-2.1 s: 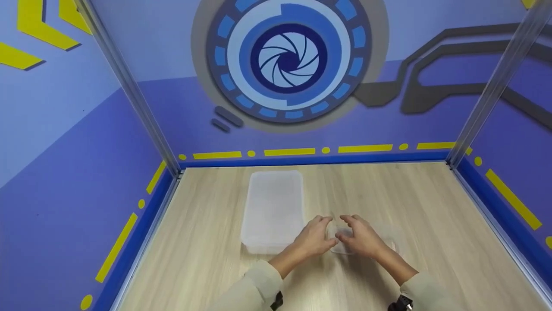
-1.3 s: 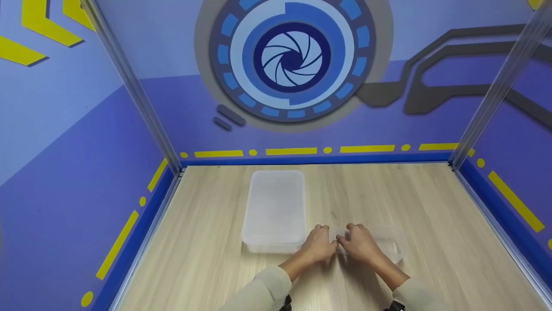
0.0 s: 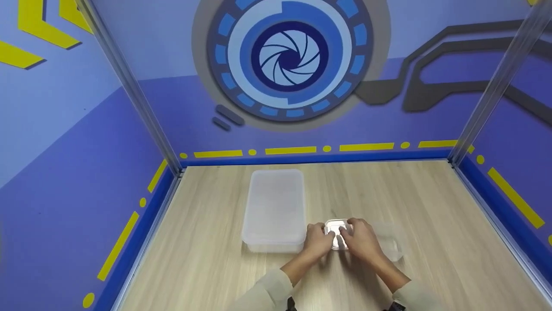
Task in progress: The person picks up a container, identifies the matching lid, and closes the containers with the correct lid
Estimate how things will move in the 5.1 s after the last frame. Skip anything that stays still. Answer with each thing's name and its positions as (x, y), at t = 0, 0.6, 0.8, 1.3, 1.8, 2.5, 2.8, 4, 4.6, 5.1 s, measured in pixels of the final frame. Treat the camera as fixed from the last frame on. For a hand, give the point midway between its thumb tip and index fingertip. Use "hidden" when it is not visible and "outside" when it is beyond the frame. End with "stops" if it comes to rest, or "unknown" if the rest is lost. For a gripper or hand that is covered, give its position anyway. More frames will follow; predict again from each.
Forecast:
small translucent square lid: (338, 234) (342, 227) (342, 224) (342, 214) (344, 211) (346, 207) (348, 205) (351, 202) (358, 206) (365, 209)
left hand: (332, 231) (333, 225) (333, 223) (334, 214) (334, 210) (338, 208) (338, 209) (340, 210) (347, 213) (354, 214)
right hand: (348, 228) (353, 219) (354, 216) (358, 210) (359, 208) (362, 205) (364, 203) (367, 202) (377, 206) (386, 208)

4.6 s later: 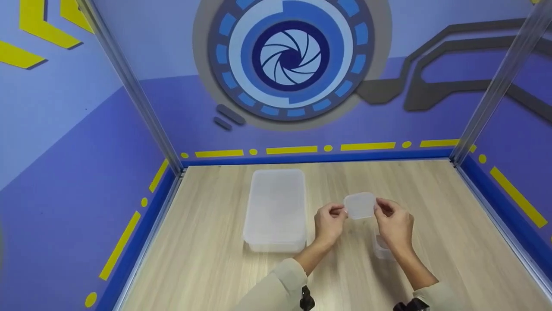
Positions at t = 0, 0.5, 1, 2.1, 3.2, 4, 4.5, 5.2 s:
small translucent square lid: (360, 206) (367, 208) (376, 211) (384, 223) (391, 234) (388, 233) (385, 228) (382, 226)
left hand: (348, 213) (356, 214) (364, 215) (370, 225) (377, 235) (376, 233) (373, 229) (369, 226)
right hand: (379, 206) (387, 208) (397, 207) (402, 220) (410, 232) (406, 230) (402, 226) (400, 223)

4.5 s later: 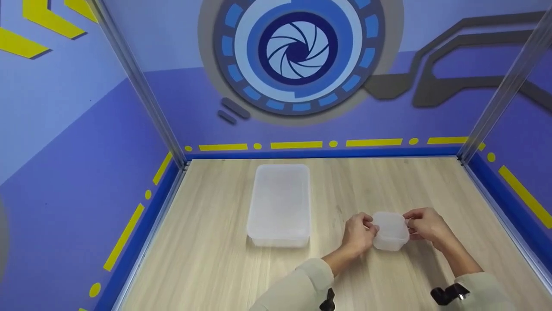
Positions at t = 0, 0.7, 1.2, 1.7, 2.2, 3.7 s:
right hand: (407, 224) (405, 221) (405, 222) (404, 224) (402, 221) (396, 214)

